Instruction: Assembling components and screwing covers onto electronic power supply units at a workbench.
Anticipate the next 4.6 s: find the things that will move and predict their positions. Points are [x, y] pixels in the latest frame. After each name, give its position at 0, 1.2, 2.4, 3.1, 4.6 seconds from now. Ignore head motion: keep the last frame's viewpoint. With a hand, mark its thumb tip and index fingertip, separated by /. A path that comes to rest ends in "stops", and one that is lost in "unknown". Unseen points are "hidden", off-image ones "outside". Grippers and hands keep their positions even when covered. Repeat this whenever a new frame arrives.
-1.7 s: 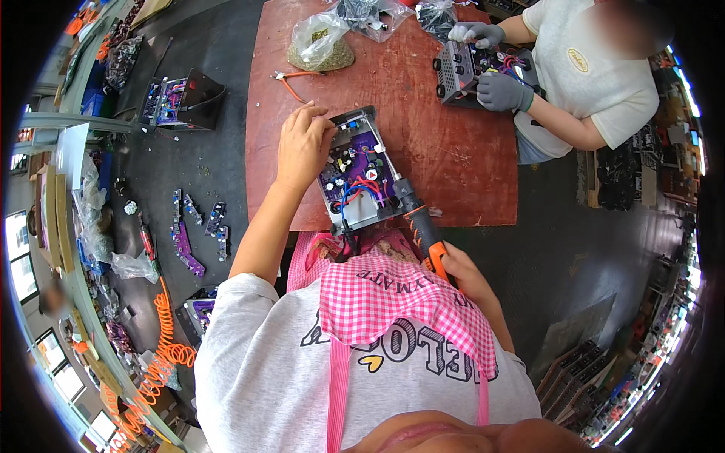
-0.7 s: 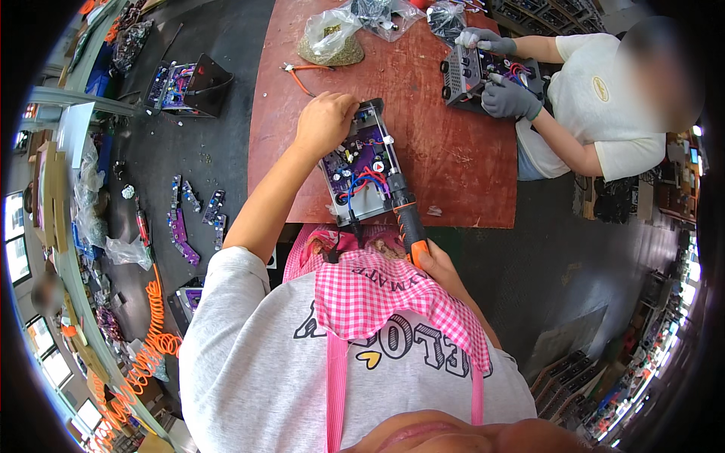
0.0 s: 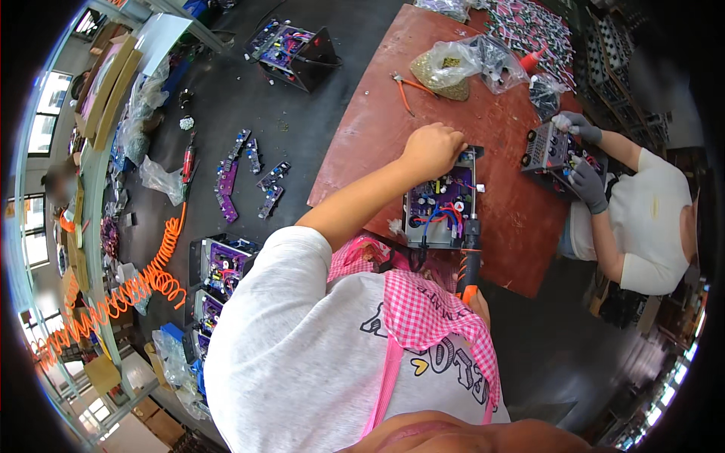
grey power supply unit with purple circuit board: [439, 199] [447, 191] [447, 191] [447, 191] [455, 187]
orange and black electric screwdriver: [470, 260] [469, 274] [455, 315] [455, 314] [432, 286]
small screw: hidden [280, 126] [441, 201] [445, 204] hidden
left hand: [464, 148]/[455, 146] [287, 126]/[281, 129] [434, 193]/[443, 198] [439, 200]/[452, 201] [426, 148]/[418, 149]
right hand: [476, 297]/[457, 282] [452, 303]/[471, 289] [445, 356]/[456, 323] [444, 355]/[455, 323] [425, 320]/[429, 296]

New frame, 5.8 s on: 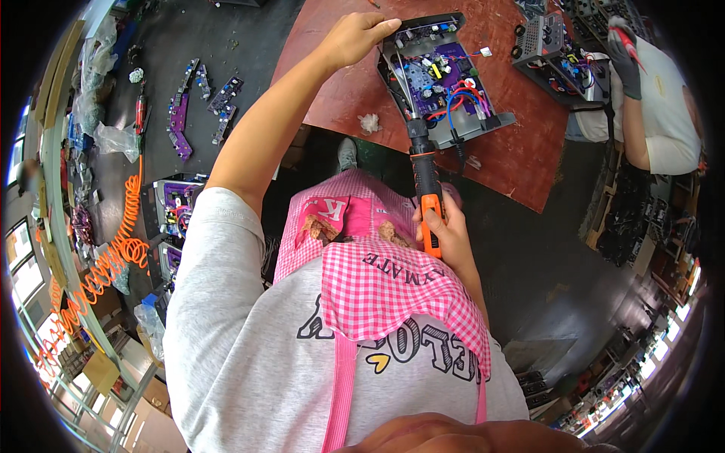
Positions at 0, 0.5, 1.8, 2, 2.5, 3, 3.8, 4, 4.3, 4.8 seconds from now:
orange and black electric screwdriver: [426, 177] [426, 176] [426, 175] [428, 177] [439, 186] [441, 187] [421, 176] stops
left hand: [397, 25]/[384, 28] [398, 26]/[386, 29] [401, 34]/[387, 34] [405, 39]/[391, 35] [411, 45]/[402, 37] [409, 46]/[396, 43] [398, 28]/[390, 35] [393, 22]/[381, 32] stops
right hand: [425, 210]/[423, 189] [431, 209]/[421, 195] [430, 212]/[423, 191] [424, 216]/[426, 192] [432, 226]/[437, 199] [440, 227]/[437, 204] [430, 213]/[415, 200] [427, 210]/[413, 195] stops

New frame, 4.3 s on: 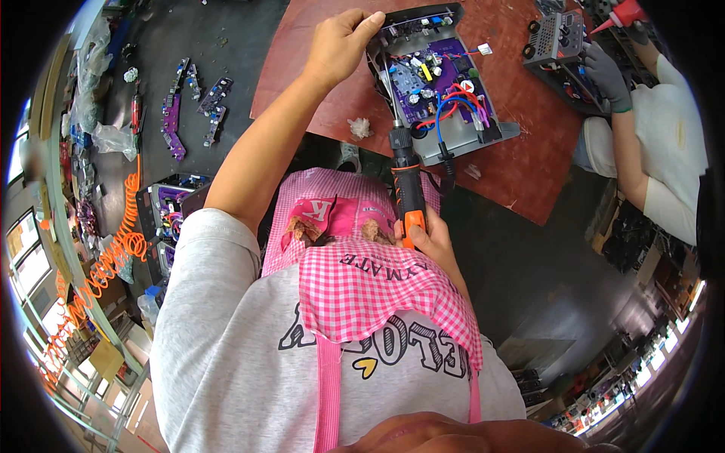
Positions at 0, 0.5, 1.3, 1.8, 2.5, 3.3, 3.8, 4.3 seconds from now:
grey power supply unit with purple circuit board: [437, 85] [437, 89] [434, 86] [442, 93] [445, 88] [411, 83] [425, 100] [437, 93]
orange and black electric screwdriver: [408, 186] [407, 187] [406, 188] [345, 158] [253, 60] hidden hidden hidden
left hand: [381, 18]/[373, 25] [384, 21]/[374, 30] [377, 23]/[375, 32] [341, 158]/[364, 142] [274, 47]/[260, 42] outside/[419, 12] [361, 25]/[374, 23] [388, 44]/[401, 34]
right hand: [410, 227]/[401, 204] [407, 225]/[400, 206] [412, 225]/[398, 206] [351, 225]/[373, 159] [427, 140]/[470, 133] [434, 121]/[457, 119] [474, 114]/[476, 103] [522, 113]/[519, 111]

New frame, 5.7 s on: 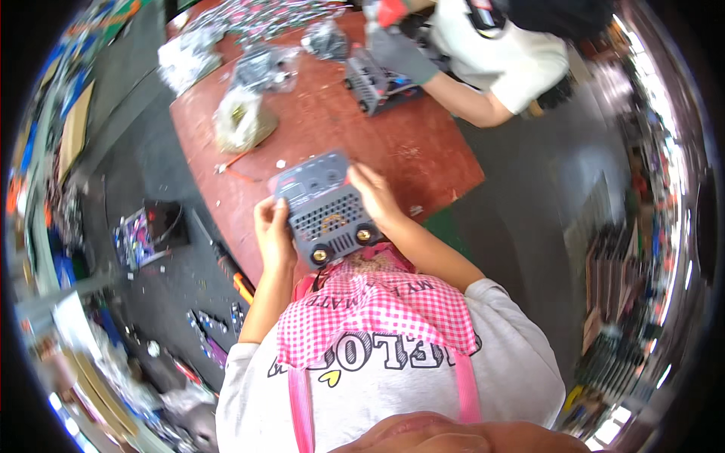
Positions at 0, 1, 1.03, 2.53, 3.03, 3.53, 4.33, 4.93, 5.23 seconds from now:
grey power supply unit with purple circuit board: [326, 210] [334, 203] [333, 203] [335, 203] [335, 194] [324, 192] [333, 199] [329, 204] [329, 204]
small black knob: hidden hidden hidden hidden hidden hidden [322, 117] [329, 201] [334, 205]
left hand: [281, 201]/[278, 198] [317, 192]/[306, 184] [318, 191]/[307, 183] [319, 192]/[314, 185] [324, 199]/[319, 192] [322, 210]/[318, 203] [313, 193]/[306, 189] [311, 194]/[327, 184] [327, 207]/[323, 208]
right hand: [353, 171]/[345, 169] [326, 187]/[329, 178] [327, 186]/[330, 177] [339, 144]/[334, 139] [295, 79]/[292, 77] [266, 102]/[266, 94] [321, 114]/[315, 116] [336, 204]/[328, 189] [339, 217]/[335, 200]

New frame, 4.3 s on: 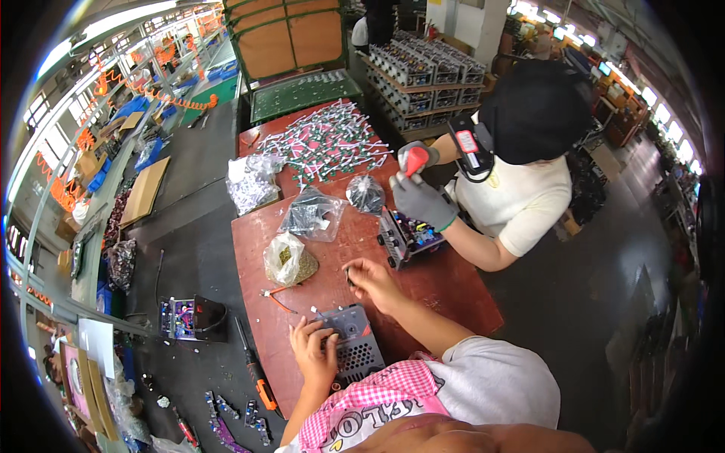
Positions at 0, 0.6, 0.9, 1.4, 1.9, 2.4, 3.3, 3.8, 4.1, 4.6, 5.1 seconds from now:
grey power supply unit with purple circuit board: [350, 344] [343, 349] [343, 349] [343, 354] [345, 352] [337, 353] [343, 351] stops
small black knob: [349, 275] [343, 348] [346, 352] [361, 330] [357, 322] [350, 340] [345, 329] stops
left hand: [334, 337]/[329, 333] [329, 339]/[344, 333] [341, 352]/[339, 352] [324, 350]/[316, 347] [327, 336]/[307, 322] [354, 351]/[338, 338] [327, 333]/[305, 320] stops
right hand: [348, 273]/[344, 273] [346, 352]/[341, 339] [349, 361]/[347, 349] [363, 339]/[359, 327] [358, 330]/[350, 319] [353, 344]/[349, 332] [352, 330]/[341, 323] stops

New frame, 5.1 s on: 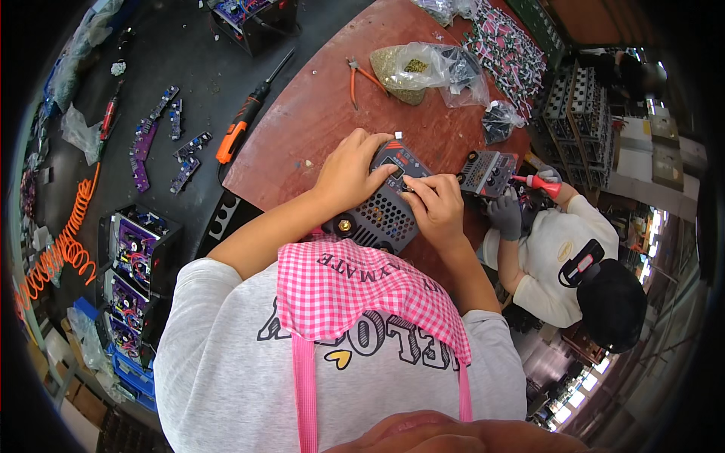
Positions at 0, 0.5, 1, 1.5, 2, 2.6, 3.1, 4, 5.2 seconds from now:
grey power supply unit with purple circuit board: [385, 199] [388, 197] [402, 209] [402, 209] [402, 209] [393, 213] [385, 204] [601, 359] [386, 204]
small black knob: [404, 185] [407, 184] [395, 195] [429, 214] [423, 209] [422, 198] [418, 191] hidden [430, 203]
left hand: [389, 168]/[390, 137] [391, 165]/[390, 134] [413, 168]/[423, 154] [427, 208]/[429, 204] [415, 212]/[416, 193] [402, 170]/[415, 158] [401, 167]/[415, 151] [603, 376]/[635, 364] [424, 160]/[429, 147]
right hand: [407, 196]/[410, 178] [408, 192]/[412, 177] [390, 207]/[402, 191] [424, 218]/[440, 204] [419, 215]/[427, 203] [421, 204]/[424, 192] [422, 198]/[421, 187] [434, 213]/[445, 202] [425, 208]/[432, 197]

